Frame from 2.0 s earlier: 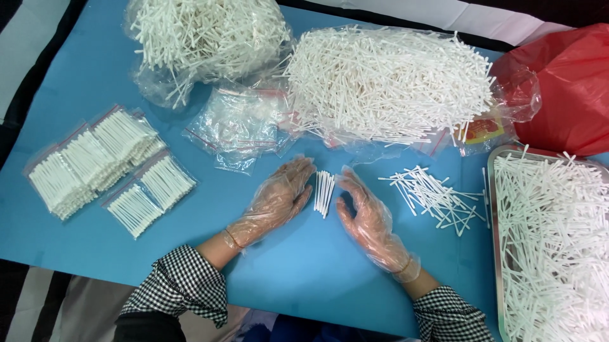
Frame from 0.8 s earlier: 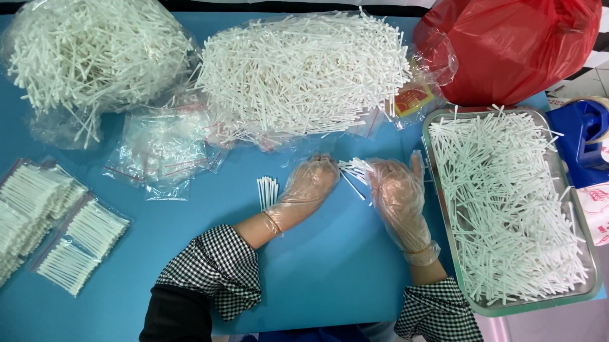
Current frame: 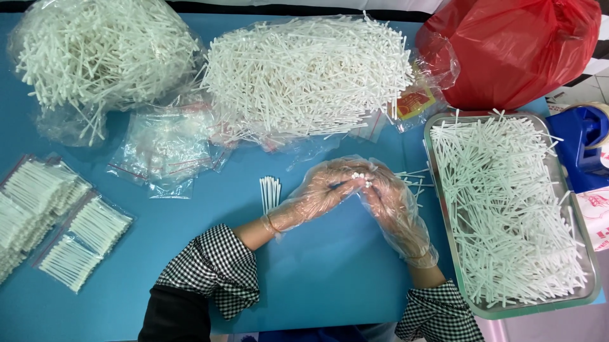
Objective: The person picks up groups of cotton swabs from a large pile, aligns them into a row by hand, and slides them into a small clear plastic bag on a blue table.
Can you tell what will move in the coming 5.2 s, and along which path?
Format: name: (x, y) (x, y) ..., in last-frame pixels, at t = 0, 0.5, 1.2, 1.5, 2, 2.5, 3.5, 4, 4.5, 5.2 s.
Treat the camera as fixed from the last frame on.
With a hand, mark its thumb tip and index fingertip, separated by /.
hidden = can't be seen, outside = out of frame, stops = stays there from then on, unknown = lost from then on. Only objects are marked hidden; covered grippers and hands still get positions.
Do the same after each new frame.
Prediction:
small bunch of white cotton swabs: (362, 179) (348, 166) (353, 192) (333, 180) (325, 172) (343, 194) (350, 203) (348, 202) (350, 195) (328, 171)
left hand: (372, 179)/(373, 177) (350, 159)/(359, 158) (348, 196)/(358, 187) (346, 183)/(347, 179) (331, 166)/(336, 162) (348, 200)/(350, 200) (353, 206)/(349, 216) (352, 210)/(354, 216) (349, 207)/(354, 208) (326, 169)/(333, 173)
right hand: (358, 185)/(354, 178) (365, 195)/(365, 187) (364, 197)/(358, 160) (343, 197)/(343, 182) (365, 181)/(370, 175) (344, 202)/(337, 185) (350, 196)/(350, 174) (354, 190)/(349, 174) (368, 179)/(369, 175) (355, 192)/(347, 181)

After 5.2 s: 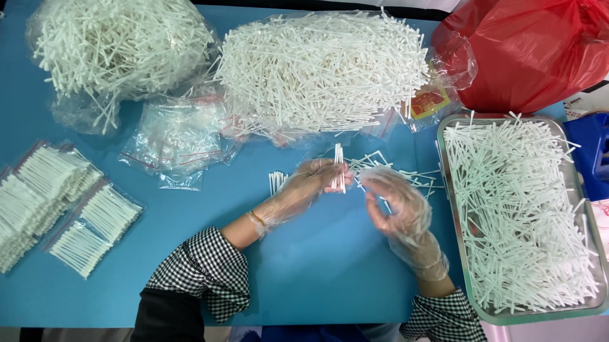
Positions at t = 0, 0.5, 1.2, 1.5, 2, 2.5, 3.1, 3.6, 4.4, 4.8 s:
bundle of white cotton swabs: (277, 182) (277, 182) (277, 182) (277, 182) (277, 182) (277, 182) (277, 182) (277, 182) (268, 187) (268, 197)
small bunch of white cotton swabs: (339, 168) (335, 156) (350, 175) (352, 178) (342, 165) (340, 164) (363, 193) (334, 199) hidden hidden
single white cotton swab: hidden hidden hidden hidden (346, 234) (345, 199) hidden hidden hidden hidden
left hand: (337, 166)/(344, 170) (338, 159)/(346, 156) (354, 178)/(361, 172) (356, 186)/(362, 185) (345, 169)/(353, 169) (342, 171)/(349, 169) (357, 206)/(365, 200) (345, 205)/(345, 210) (247, 203)/(253, 178) (248, 204)/(255, 181)
right hand: (366, 190)/(358, 179) (368, 195)/(374, 199) (351, 200)/(357, 199) (362, 195)/(362, 194) (354, 223)/(345, 214) (353, 210)/(355, 209) (361, 197)/(366, 180) (341, 210)/(337, 203) (277, 224)/(264, 212) (287, 207)/(268, 188)

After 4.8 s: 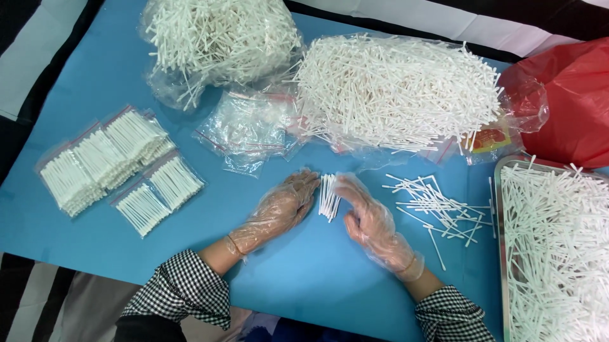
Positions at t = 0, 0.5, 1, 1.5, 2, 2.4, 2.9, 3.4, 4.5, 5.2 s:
small bunch of white cotton swabs: hidden hidden hidden hidden hidden hidden (418, 179) (410, 187) (406, 202) (429, 206)
left hand: (311, 200)/(321, 180) (317, 193)/(327, 173) (422, 192)/(423, 177) (412, 181)/(408, 183) (403, 183)/(401, 179) (406, 178)/(397, 175) (415, 180)/(424, 190) (416, 196)/(426, 198) (410, 201)/(404, 215) (444, 210)/(441, 227)
right hand: (345, 210)/(332, 188) (358, 196)/(351, 182) (445, 193)/(446, 172) (432, 193)/(439, 167) (426, 192)/(426, 175) (429, 190)/(430, 178) (453, 181)/(457, 174) (407, 204)/(413, 205) (412, 205)/(411, 196) (442, 205)/(447, 174)

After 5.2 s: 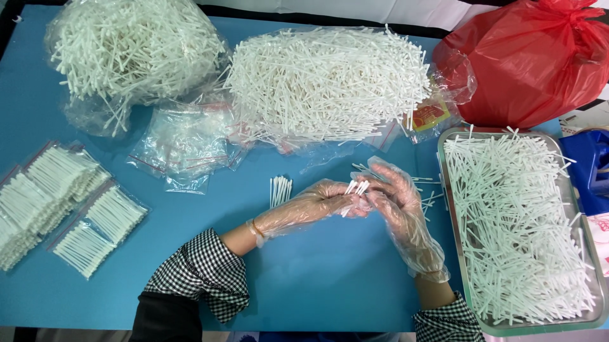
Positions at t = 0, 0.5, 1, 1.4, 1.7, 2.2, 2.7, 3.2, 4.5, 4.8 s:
bundle of white cotton swabs: (280, 191) (280, 191) (280, 191) (280, 191) (280, 191) (280, 191) (269, 201) (270, 207) stops
small bunch of white cotton swabs: (355, 195) (341, 186) (337, 180) (325, 189) (313, 198) (296, 211) hidden hidden hidden hidden
small clear zip bag: hidden hidden hidden hidden hidden hidden hidden hidden (213, 188) (223, 200)
left hand: (363, 197)/(364, 214) (350, 182)/(354, 190) (340, 186)/(350, 189) (356, 200)/(358, 206) (348, 201)/(342, 210) (284, 212)/(275, 182) (255, 207)/(256, 180) (189, 177)/(171, 146) (238, 204)/(207, 164) (249, 219)/(224, 174)
right hand: (370, 191)/(372, 159) (387, 181)/(388, 176) (342, 204)/(335, 194) (346, 201)/(337, 189) (341, 203)/(335, 196) (296, 189)/(293, 183) (263, 184)/(258, 171) (199, 171)/(190, 145) (215, 200)/(213, 190) (218, 194)/(224, 181)

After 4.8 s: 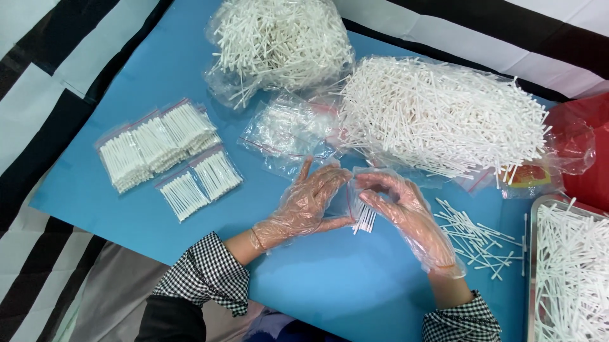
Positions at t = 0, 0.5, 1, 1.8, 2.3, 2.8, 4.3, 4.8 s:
bundle of white cotton swabs: (365, 215) (365, 215) (363, 211) (368, 225) (370, 232) hidden (375, 193) (373, 193)
small clear zip bag: (338, 195) (341, 203) (324, 192) (314, 192) (314, 192) (314, 192) (334, 202) (344, 203)
left hand: (355, 220)/(352, 173) (351, 226)/(353, 190) (345, 221)/(339, 166) (358, 231)/(355, 227) (375, 238)/(373, 228) (372, 240)/(373, 224) (349, 226)/(332, 187) (352, 226)/(342, 191)
right hand: (355, 191)/(354, 179) (350, 199)/(359, 200) (385, 212)/(351, 190) (374, 222)/(374, 231) (369, 225)/(357, 223) (347, 228)/(338, 210) (384, 202)/(380, 194) (383, 202)/(379, 194)

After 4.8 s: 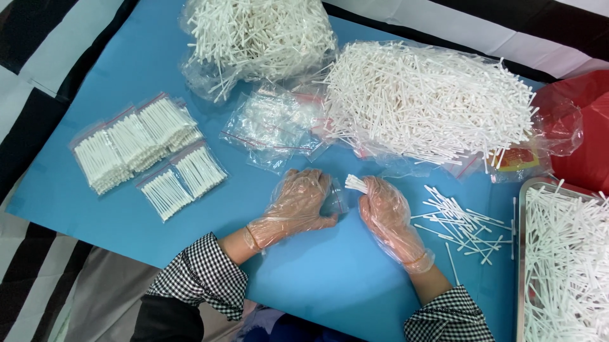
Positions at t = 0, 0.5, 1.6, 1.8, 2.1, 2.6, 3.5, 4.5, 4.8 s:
bundle of white cotton swabs: (358, 185) (358, 188) (351, 200) (340, 187) (339, 194) stops
small clear zip bag: (326, 197) (332, 191) (339, 198) (340, 188) (339, 192) stops
left hand: (336, 220)/(325, 184) (339, 204)/(340, 169) (351, 214)/(352, 177) (347, 202)/(339, 166) (350, 208)/(340, 164) (342, 196)/(342, 191) (337, 178)/(341, 190) (345, 188)/(340, 193) (342, 188)/(343, 193)
right hand: (368, 193)/(364, 186) (368, 194)/(363, 188) (348, 209)/(370, 175) (349, 210)/(365, 179) (350, 192)/(350, 187) (347, 197)/(357, 184) (353, 186)/(365, 177) (356, 188)/(364, 183) (353, 186)/(358, 181)

